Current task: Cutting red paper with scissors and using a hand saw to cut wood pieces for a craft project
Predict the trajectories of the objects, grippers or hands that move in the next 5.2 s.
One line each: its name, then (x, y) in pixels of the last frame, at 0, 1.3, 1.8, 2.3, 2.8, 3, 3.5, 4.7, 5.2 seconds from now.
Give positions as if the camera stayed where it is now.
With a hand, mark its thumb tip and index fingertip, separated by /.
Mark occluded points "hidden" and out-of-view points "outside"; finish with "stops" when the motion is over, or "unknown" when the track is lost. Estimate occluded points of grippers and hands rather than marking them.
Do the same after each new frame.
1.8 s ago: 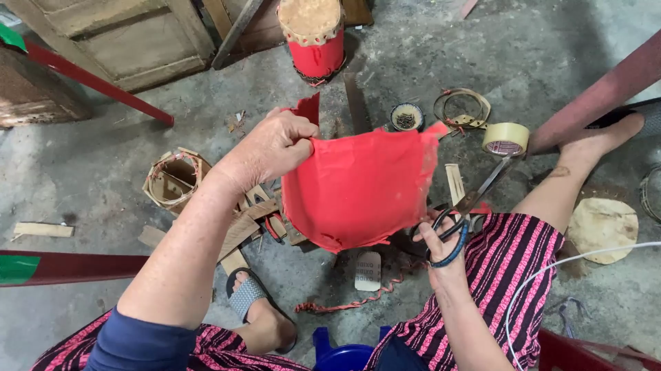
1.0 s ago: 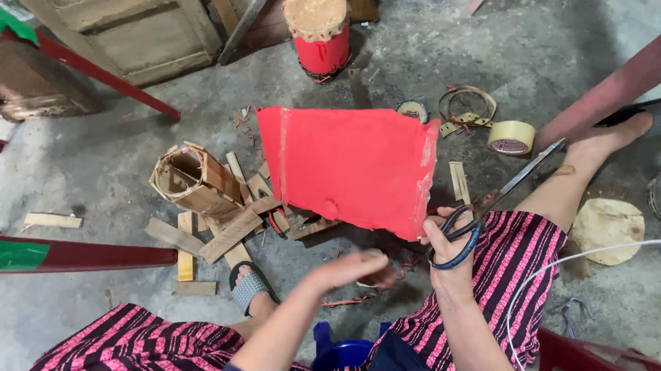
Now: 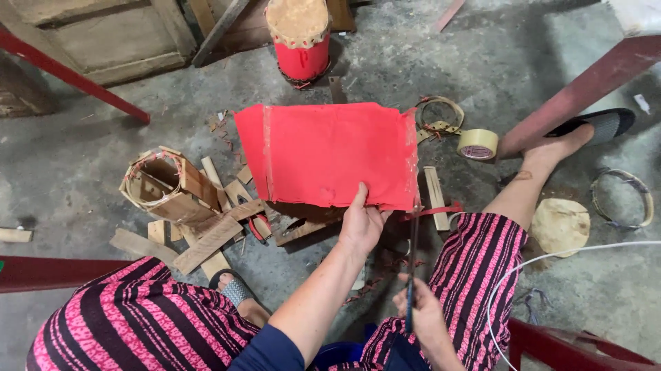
red paper sheet: (328, 155) (322, 157) (328, 162) (327, 162) (327, 163) (327, 163) (333, 164) (346, 172) (348, 172)
large metal scissors: (411, 273) (399, 269) (401, 262) (402, 262) (401, 261) (401, 261) (403, 257) (413, 241) (417, 239)
left hand: (361, 184)/(379, 179) (351, 188)/(367, 183) (359, 196)/(378, 192) (360, 197)/(378, 192) (361, 198)/(379, 194) (361, 198)/(379, 195) (367, 203)/(385, 201) (381, 217)/(384, 213) (385, 216)/(384, 211)
right hand: (393, 296)/(399, 275) (405, 289)/(382, 279) (402, 281)/(387, 270) (405, 276)/(386, 271) (402, 276)/(386, 274) (400, 276)/(384, 277) (404, 271)/(385, 271) (414, 251)/(394, 256) (414, 248)/(395, 256)

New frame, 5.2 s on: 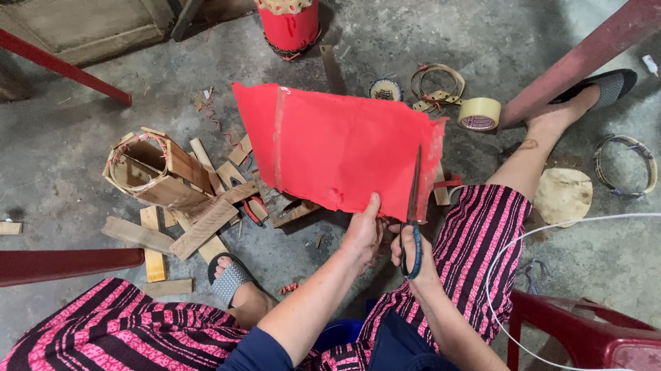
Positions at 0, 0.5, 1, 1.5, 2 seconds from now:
large metal scissors: (413, 214) (417, 207) (424, 197) (430, 191) (427, 189)
left hand: (379, 193)/(378, 188) (379, 197)/(387, 200) (381, 199)/(401, 209) (387, 204)/(385, 198) (379, 208)/(371, 202)
right hand: (410, 224)/(391, 233) (411, 214)/(394, 237) (423, 202)/(404, 234) (429, 195)/(407, 225) (425, 196)/(411, 226)

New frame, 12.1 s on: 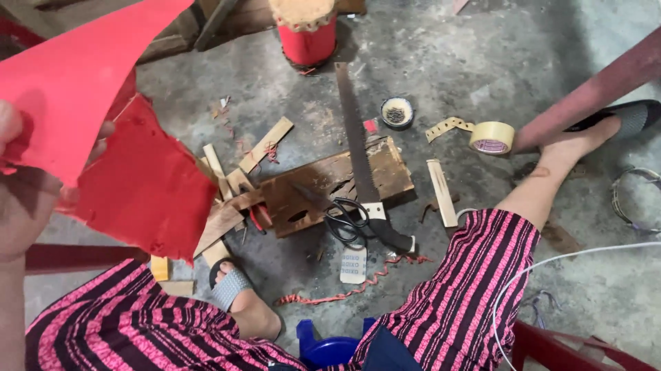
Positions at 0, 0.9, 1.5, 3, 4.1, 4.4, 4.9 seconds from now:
red paper sheet: (103, 124) (88, 156) (86, 159) (414, 180) (413, 146) (411, 146) (376, 113)
large metal scissors: (333, 211) (311, 207) (395, 169) hidden hidden hidden hidden
wooden slat drum frame: hidden (143, 154) (143, 154) (143, 154) (195, 170) (246, 174) (270, 176)
left hand: (11, 119)/(56, 93) (15, 154)/(22, 141) outside/(25, 138) (184, 150)/(165, 132) (252, 179)/(246, 145) (305, 203)/(313, 173) (315, 207)/(322, 180)
right hand: (617, 122)/(605, 100) (343, 220)/(337, 192) (402, 189)/(416, 169) (492, 216)/(503, 195) (491, 204)/(494, 184) (490, 203)/(490, 185) (469, 165)/(473, 140)

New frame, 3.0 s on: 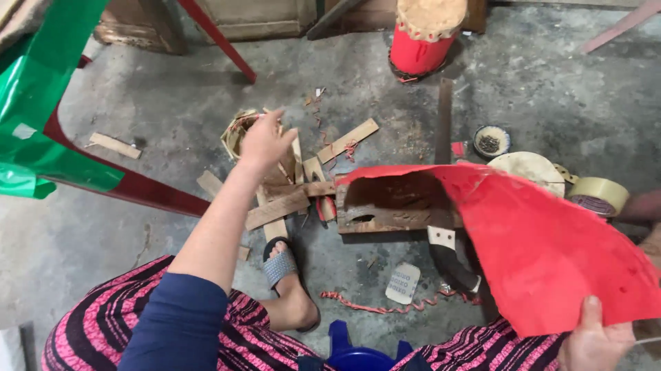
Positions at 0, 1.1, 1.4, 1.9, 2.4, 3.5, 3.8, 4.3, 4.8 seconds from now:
red paper sheet: (506, 232) (530, 200) (526, 199) (521, 157) (490, 166) (439, 159) stops
wooden slat drum frame: (251, 139) (346, 160) (391, 179) (402, 186) (379, 182) (365, 168) (359, 166) (375, 179) (370, 176)
left hand: (293, 132)/(281, 110) (347, 178)/(354, 145) (391, 218)/(412, 192) (397, 225)/(414, 202) (368, 221)/(383, 201) (349, 174)/(342, 148) (341, 173)/(336, 150) (352, 183)/(349, 159) (348, 184)/(347, 161)
right hand: (591, 303)/(614, 285) (607, 293)/(619, 272) (606, 290)/(612, 271) (617, 246)/(632, 220) (548, 264)/(565, 249) (381, 162)/(402, 135) (370, 165)/(394, 137) (399, 177)/(411, 153) (394, 168)/(402, 148)

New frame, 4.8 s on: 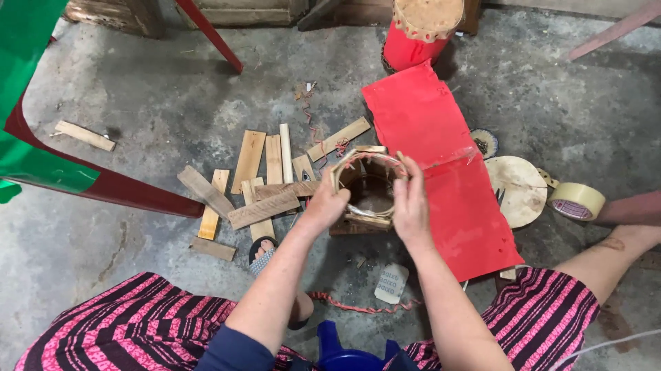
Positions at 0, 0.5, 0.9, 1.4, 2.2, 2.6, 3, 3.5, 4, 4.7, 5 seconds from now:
red paper sheet: (442, 171) (442, 171) (445, 186) (480, 168) (509, 117) (411, 133) (410, 140) (405, 157) (401, 168) (407, 170) (408, 170)
wooden slat drum frame: (369, 185) (378, 192) (382, 193) (388, 197) stops
left hand: (346, 193)/(344, 168) (360, 192)/(343, 162) (353, 194)/(337, 161) (360, 155)/(335, 116) (335, 91)/(337, 77) (310, 116)/(308, 109) (332, 145)/(328, 137) (322, 184)/(321, 169) (342, 228)/(335, 224) (359, 242)/(356, 237) (357, 249)/(355, 242)
right hand: (396, 180)/(403, 159) (473, 230)/(505, 220) (487, 266)/(494, 262) (550, 208)/(551, 193) outside (528, 200)/(525, 199) (483, 212)/(481, 229) (465, 252)/(458, 259) (421, 267)/(431, 250) (402, 264)/(402, 260) (399, 264)/(400, 256)

